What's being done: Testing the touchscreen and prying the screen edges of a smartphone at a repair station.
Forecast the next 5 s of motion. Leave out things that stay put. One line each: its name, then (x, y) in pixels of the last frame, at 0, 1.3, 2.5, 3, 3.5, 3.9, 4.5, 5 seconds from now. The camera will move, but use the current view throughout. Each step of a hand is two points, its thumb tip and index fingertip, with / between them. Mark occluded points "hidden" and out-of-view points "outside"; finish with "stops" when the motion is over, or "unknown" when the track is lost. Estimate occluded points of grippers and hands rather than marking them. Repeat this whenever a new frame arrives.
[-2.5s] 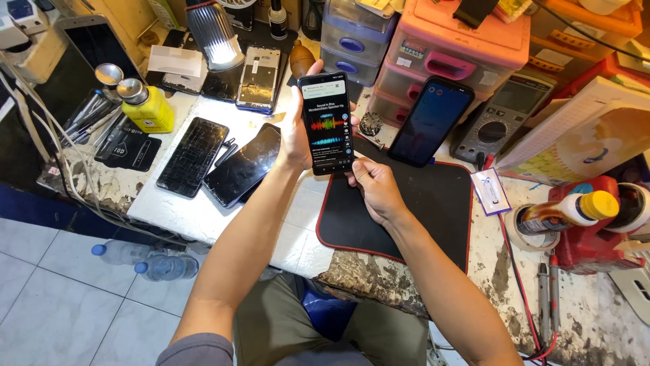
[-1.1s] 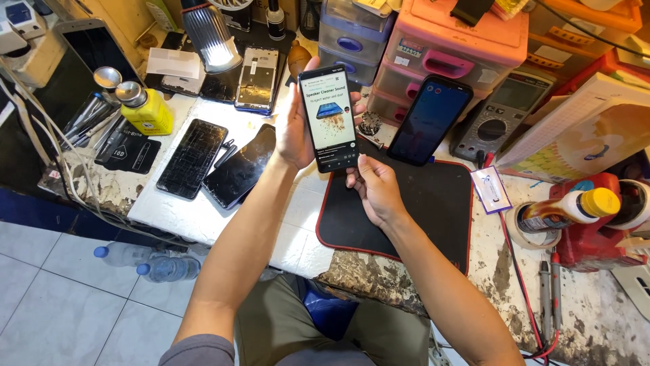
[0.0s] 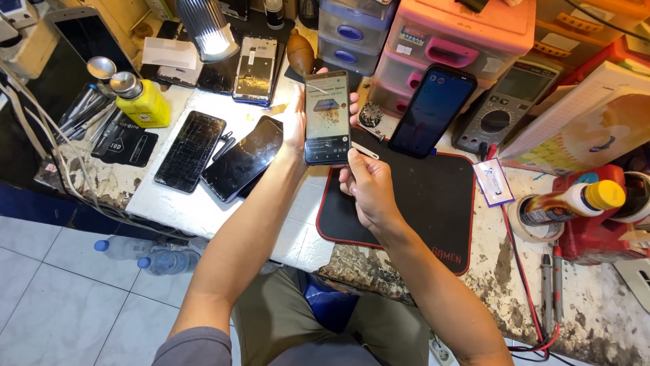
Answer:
black smartphone with working screen: (327, 118) (321, 115) (344, 130) (344, 138) (337, 126) stops
left hand: (301, 85)/(329, 72) (295, 88)/(324, 76) (326, 105)/(363, 111) (328, 110)/(371, 116) (307, 135)/(357, 97) (333, 126)/(352, 91) (339, 122)/(350, 100) (359, 108)/(347, 94)
right hand: (351, 150)/(346, 177) (361, 143)/(335, 153) (352, 153)/(369, 144) (344, 148)/(371, 133) (297, 129)/(354, 92) (294, 134)/(345, 93) (296, 138)/(339, 95) (298, 143)/(335, 99)

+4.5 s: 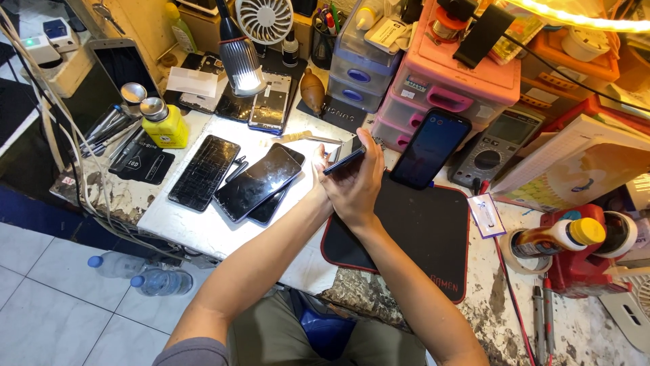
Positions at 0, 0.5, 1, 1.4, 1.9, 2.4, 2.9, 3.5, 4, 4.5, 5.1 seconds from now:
black smartphone with working screen: (345, 157) (344, 157) (343, 159) (342, 156) (351, 170) (351, 169) (352, 170) (361, 168) (362, 168) (362, 170) (365, 173)
left hand: (351, 155)/(361, 135) (369, 143)/(359, 131) (374, 143)/(357, 128) (316, 138)/(357, 138) (343, 119)/(361, 139) (349, 130)/(363, 158) (350, 129)/(365, 154) (346, 129)/(353, 151) (347, 129)/(352, 150) stops
right hand: (309, 166)/(352, 131) (310, 171)/(348, 134) (312, 175)/(344, 137) (322, 168)/(347, 128) (350, 191)/(341, 138) (350, 194)/(341, 136) (348, 194)/(341, 145) (353, 150)/(344, 140) (359, 149)/(346, 142) (370, 142)/(347, 143) (369, 134)/(355, 141)

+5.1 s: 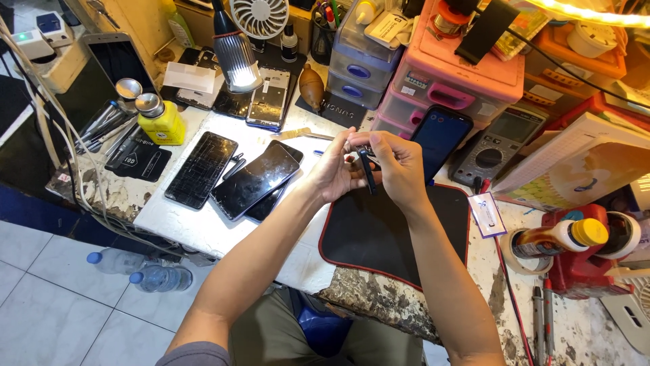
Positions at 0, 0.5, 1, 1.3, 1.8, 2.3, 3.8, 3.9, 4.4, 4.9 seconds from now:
black smartphone with working screen: (367, 170) (365, 171) (365, 170) (346, 158) (289, 120) (269, 111) (288, 112) (288, 112) stops
left hand: (354, 125)/(357, 149) (354, 126)/(359, 149) (356, 122)/(361, 147) (345, 119)/(356, 144) (273, 91)/(303, 102) (254, 85)/(283, 91) (284, 89)/(315, 107) stops
right hand: (371, 130)/(357, 137) (365, 135)/(353, 137) (364, 138)/(351, 141) (351, 164)/(337, 133) (304, 162)/(301, 123) (289, 119)/(282, 107) (295, 127)/(292, 117) (295, 128)/(292, 118) (297, 129)/(294, 118) (301, 130)/(299, 120)

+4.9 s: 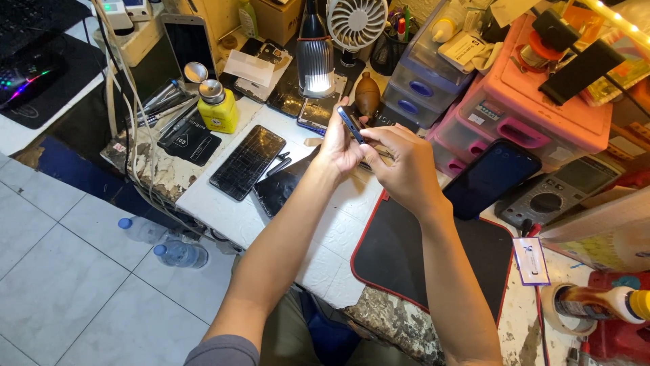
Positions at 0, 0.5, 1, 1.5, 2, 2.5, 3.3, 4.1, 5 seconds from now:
black smartphone with working screen: (350, 125) (354, 126) (360, 131) (380, 133) (377, 143) (380, 146) (368, 143) (356, 139) (382, 155)
left hand: (347, 95)/(367, 118) (348, 95)/(367, 116) (351, 94)/(364, 110) (347, 93)/(354, 100) (339, 110)/(392, 107) (342, 108)/(408, 119) (333, 105)/(383, 107) (314, 120)/(359, 106) (351, 135)/(387, 134)
right hand: (361, 145)/(361, 134) (365, 149)/(362, 139) (370, 158)/(367, 145) (407, 161)/(404, 133) (399, 184)/(409, 162) (429, 185)/(395, 175) (440, 189)/(396, 171) (388, 204)/(389, 172) (413, 170)/(417, 166)

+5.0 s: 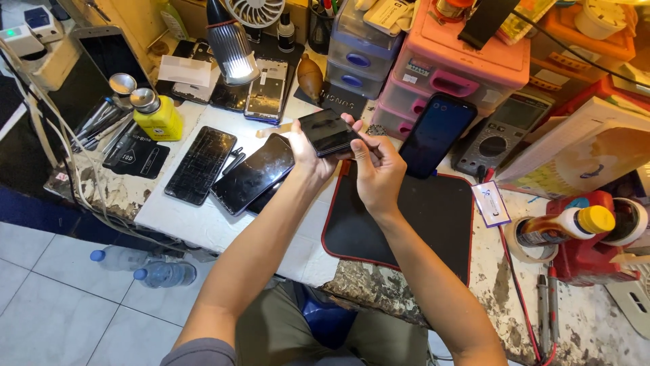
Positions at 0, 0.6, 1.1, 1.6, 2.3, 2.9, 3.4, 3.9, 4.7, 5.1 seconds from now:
black smartphone with working screen: (329, 132) (326, 132) (325, 133) (324, 133) (324, 132) (335, 137) (334, 138) (334, 138) (297, 118) (263, 108)
white cleaning toothbrush: hidden hidden hidden hidden hidden hidden hidden hidden (339, 157) (331, 169)
left hand: (297, 119)/(334, 111) (295, 125)/(342, 120) (296, 122)/(342, 121) (296, 123)/(337, 121) (297, 126)/(340, 122) (306, 121)/(350, 123) (306, 122)/(346, 126) (304, 125)/(344, 127) (264, 110)/(299, 97) (236, 109)/(266, 93)
right hand: (358, 140)/(361, 135) (346, 148)/(350, 123) (343, 149)/(348, 124) (343, 149)/(347, 124) (344, 150)/(349, 124) (348, 150)/(363, 139) (372, 143)/(363, 143) (370, 142)/(361, 148) (352, 156)/(349, 154) (334, 169)/(338, 171)

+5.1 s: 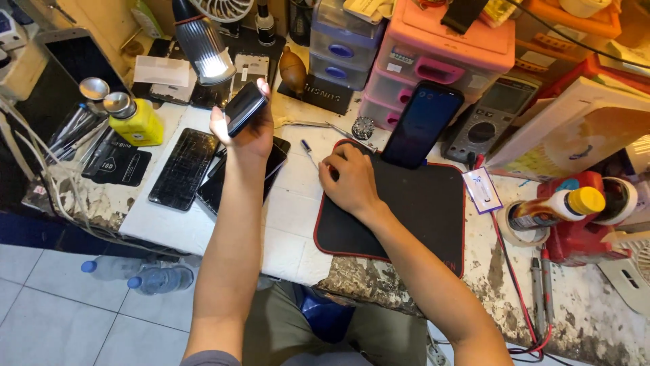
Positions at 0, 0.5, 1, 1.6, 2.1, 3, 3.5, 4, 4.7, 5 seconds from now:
black smartphone with working screen: (245, 106) (270, 111) (276, 111) (281, 112) stops
thin metal pry pin: hidden hidden hidden (296, 106) (302, 109) (309, 114) stops
left hand: (217, 109)/(248, 90) (242, 103)/(274, 85) (247, 107)/(278, 93) (251, 108)/(284, 96) (247, 112)/(285, 99) (241, 112)/(267, 106) (241, 112)/(267, 105) (238, 112)/(259, 106) (243, 114)/(265, 111) (242, 115)/(263, 111)
right hand: (321, 165)/(326, 167) (341, 95)/(341, 86) (349, 94)/(347, 88) (313, 104)/(314, 109) (311, 105)/(310, 110) (318, 107)/(318, 115) stops

